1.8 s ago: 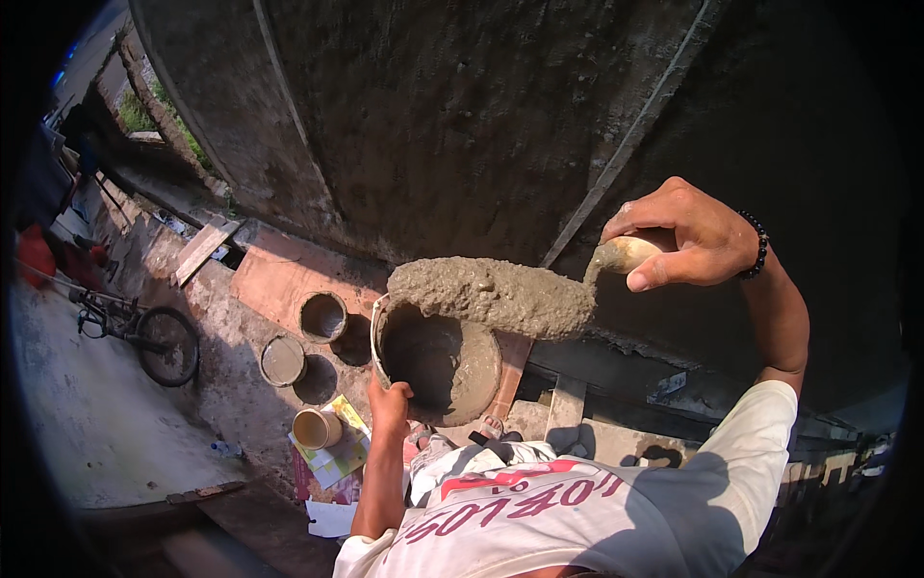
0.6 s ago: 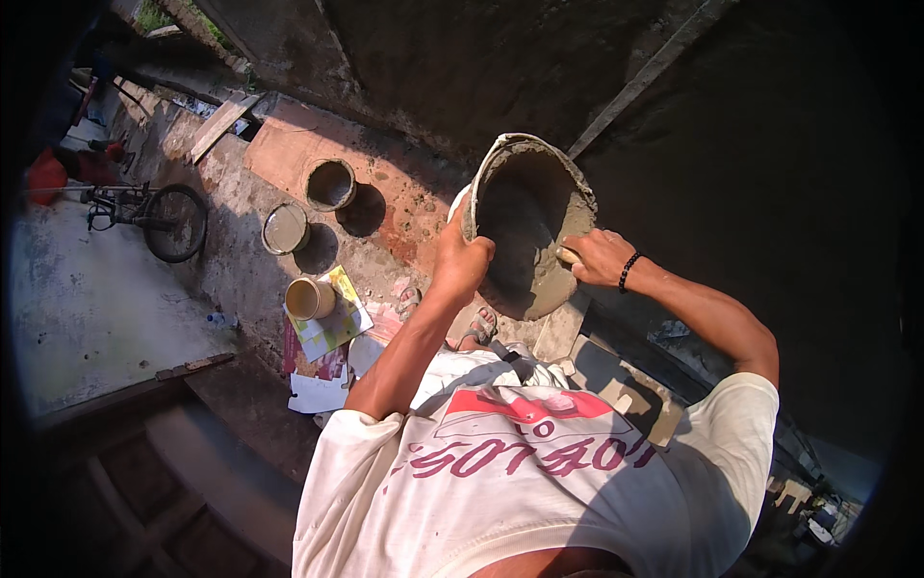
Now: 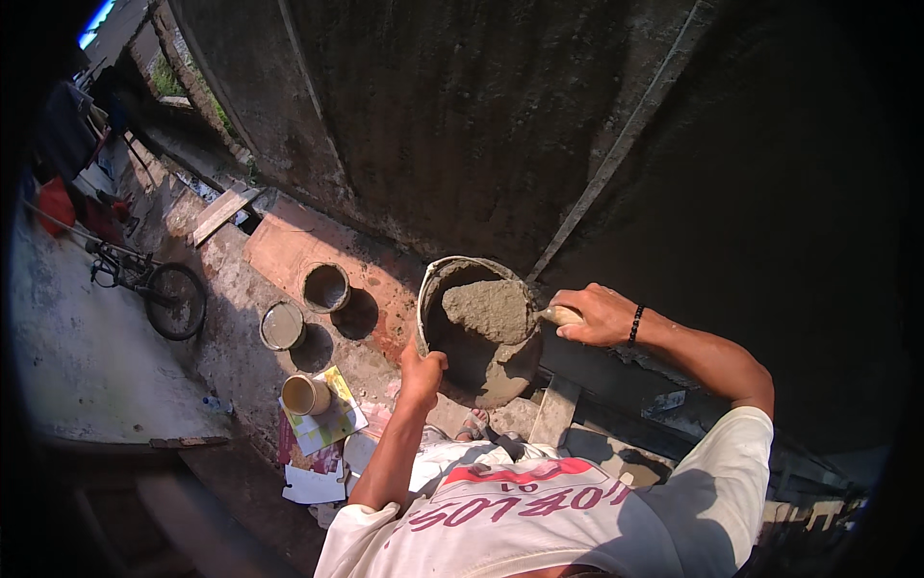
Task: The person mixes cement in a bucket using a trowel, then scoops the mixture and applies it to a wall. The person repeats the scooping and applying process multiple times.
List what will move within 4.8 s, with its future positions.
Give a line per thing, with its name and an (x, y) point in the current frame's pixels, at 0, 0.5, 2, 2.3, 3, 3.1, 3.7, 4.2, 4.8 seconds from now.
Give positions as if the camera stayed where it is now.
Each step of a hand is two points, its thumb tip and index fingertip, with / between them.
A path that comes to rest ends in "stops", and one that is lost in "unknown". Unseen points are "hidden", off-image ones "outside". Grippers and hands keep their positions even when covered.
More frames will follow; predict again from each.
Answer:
white cement bucket: (476, 344) (459, 339) (488, 336) (460, 333) (432, 354) (434, 355) (475, 336) (476, 343) (433, 343)
wooden-handled trowel: (514, 312) (521, 217) (509, 361) (497, 341) (561, 203) (618, 137) (513, 297) (506, 367) (471, 317)
left hand: (444, 360)/(436, 324) (429, 365)/(416, 330) (453, 359)/(447, 321) (429, 366)/(418, 325) (404, 385)/(394, 357) (405, 386)/(392, 360) (447, 361)/(432, 319) (450, 359)/(442, 315) (401, 366)/(390, 328)
right hand: (566, 335)/(557, 311) (638, 200)/(601, 161) (536, 373)/(525, 354) (539, 356)/(533, 339) (595, 218)/(595, 212) (623, 162)/(625, 150) (533, 314)/(532, 307) (523, 373)/(513, 360) (521, 331)/(511, 309)

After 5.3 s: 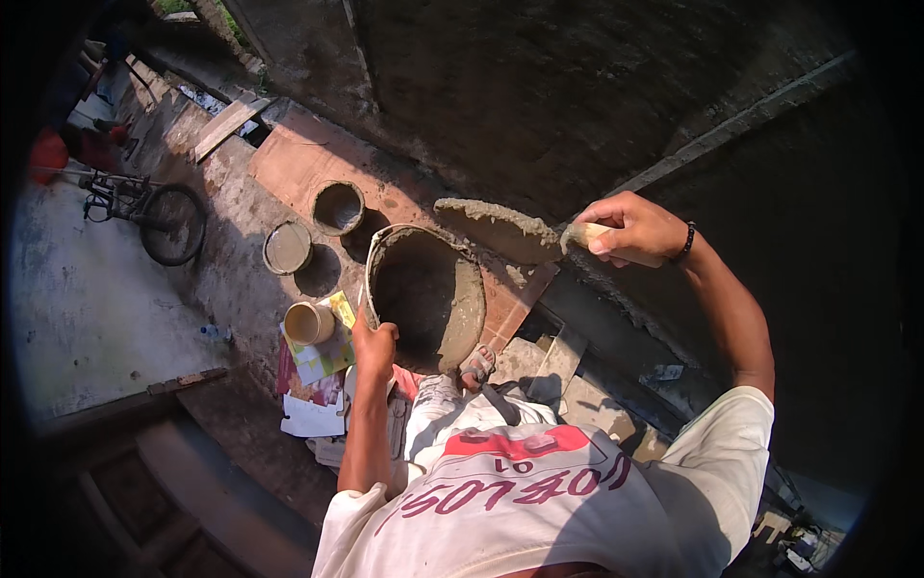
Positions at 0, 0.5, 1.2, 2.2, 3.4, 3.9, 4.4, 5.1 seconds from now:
white cement bucket: (423, 298) (455, 295) (504, 281) (404, 287) (452, 262) (446, 251) (458, 254) (401, 245)
wooden-handled trowel: (537, 238) (558, 180) (534, 299) (448, 248) (494, 219) (500, 219) (494, 281) (440, 206)
left hand: (392, 327)/(376, 290) (422, 321)/(410, 285) (473, 288)/(478, 236) (364, 293)/(354, 255) (406, 286)/(404, 243) (406, 274)/(402, 223) (423, 269)/(426, 214) (356, 268)/(346, 229)
right hand: (603, 235)/(594, 223) (620, 216)/(607, 189) (552, 311)/(548, 300) (544, 279)/(544, 233) (518, 242)/(507, 227) (515, 246)/(504, 221) (508, 296)/(509, 282) (509, 236)/(506, 197)

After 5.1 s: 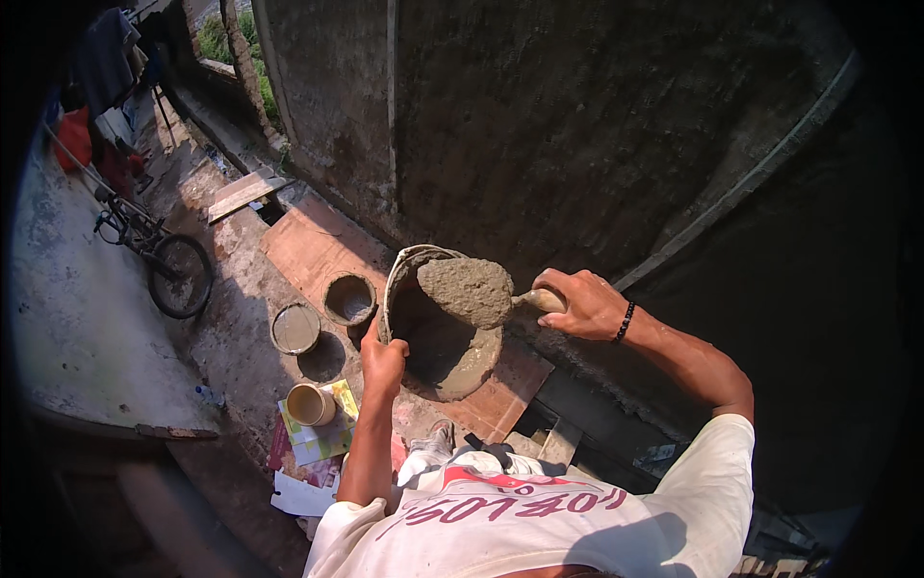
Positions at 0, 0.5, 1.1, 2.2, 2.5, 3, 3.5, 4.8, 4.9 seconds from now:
white cement bucket: (442, 329) (400, 342) (436, 344) (472, 333) (487, 341) (508, 349) (518, 354) (489, 295) (490, 297)
wooden-handled trowel: (491, 295) (462, 209) (551, 248) (491, 341) (512, 355) (533, 359) (554, 373) (526, 292) (528, 295)
left hand: (401, 346)/(393, 311) (368, 366)/(354, 335) (405, 369)/(394, 337) (435, 364)/(426, 324) (452, 370)/(442, 332) (480, 380)/(466, 343) (492, 385)/(477, 348) (462, 310)/(470, 264) (462, 309)/(471, 263)
right hand: (545, 319)/(542, 290) (556, 202)/(534, 180) (594, 264)/(598, 265) (527, 372)/(512, 355) (545, 377)/(535, 364) (555, 390)/(545, 368) (584, 402)/(581, 383) (535, 318)/(539, 319) (538, 317)/(541, 318)

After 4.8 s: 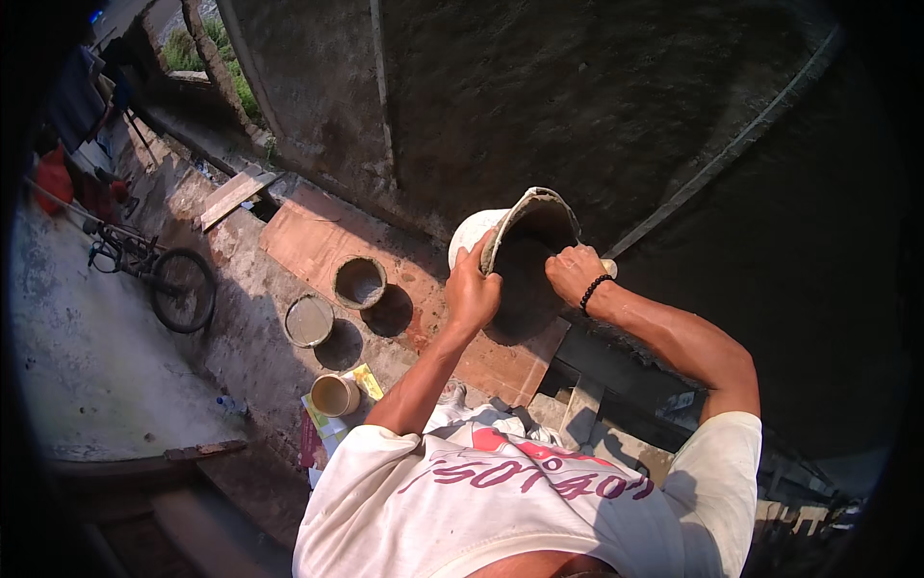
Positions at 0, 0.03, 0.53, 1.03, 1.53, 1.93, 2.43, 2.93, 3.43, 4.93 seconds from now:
white cement bucket: (517, 257) (519, 259) (482, 266) (432, 236) (371, 276) (381, 278) (431, 281) (456, 268) (460, 274) (517, 312)
wooden-handled trowel: (549, 251) (551, 254) (503, 308) (474, 260) (369, 170) outside (486, 254) (465, 295) (483, 248) (556, 319)
left hand: (492, 276)/(495, 229) (491, 274)/(495, 227) (450, 281)/(449, 238) (396, 268)/(388, 235) (340, 293)/(319, 270) (353, 313)/(332, 291) (403, 310)/(389, 282) (429, 317)/(412, 288) (421, 306)/(412, 267) (496, 337)/(491, 292)
right hand: (561, 276)/(565, 276) (563, 274)/(566, 275) (508, 320)/(515, 312) (507, 279)/(511, 269) (476, 176)/(464, 135) outside (521, 277)/(526, 274) (457, 302)/(461, 302) (517, 276)/(503, 256) (565, 359)/(566, 330)

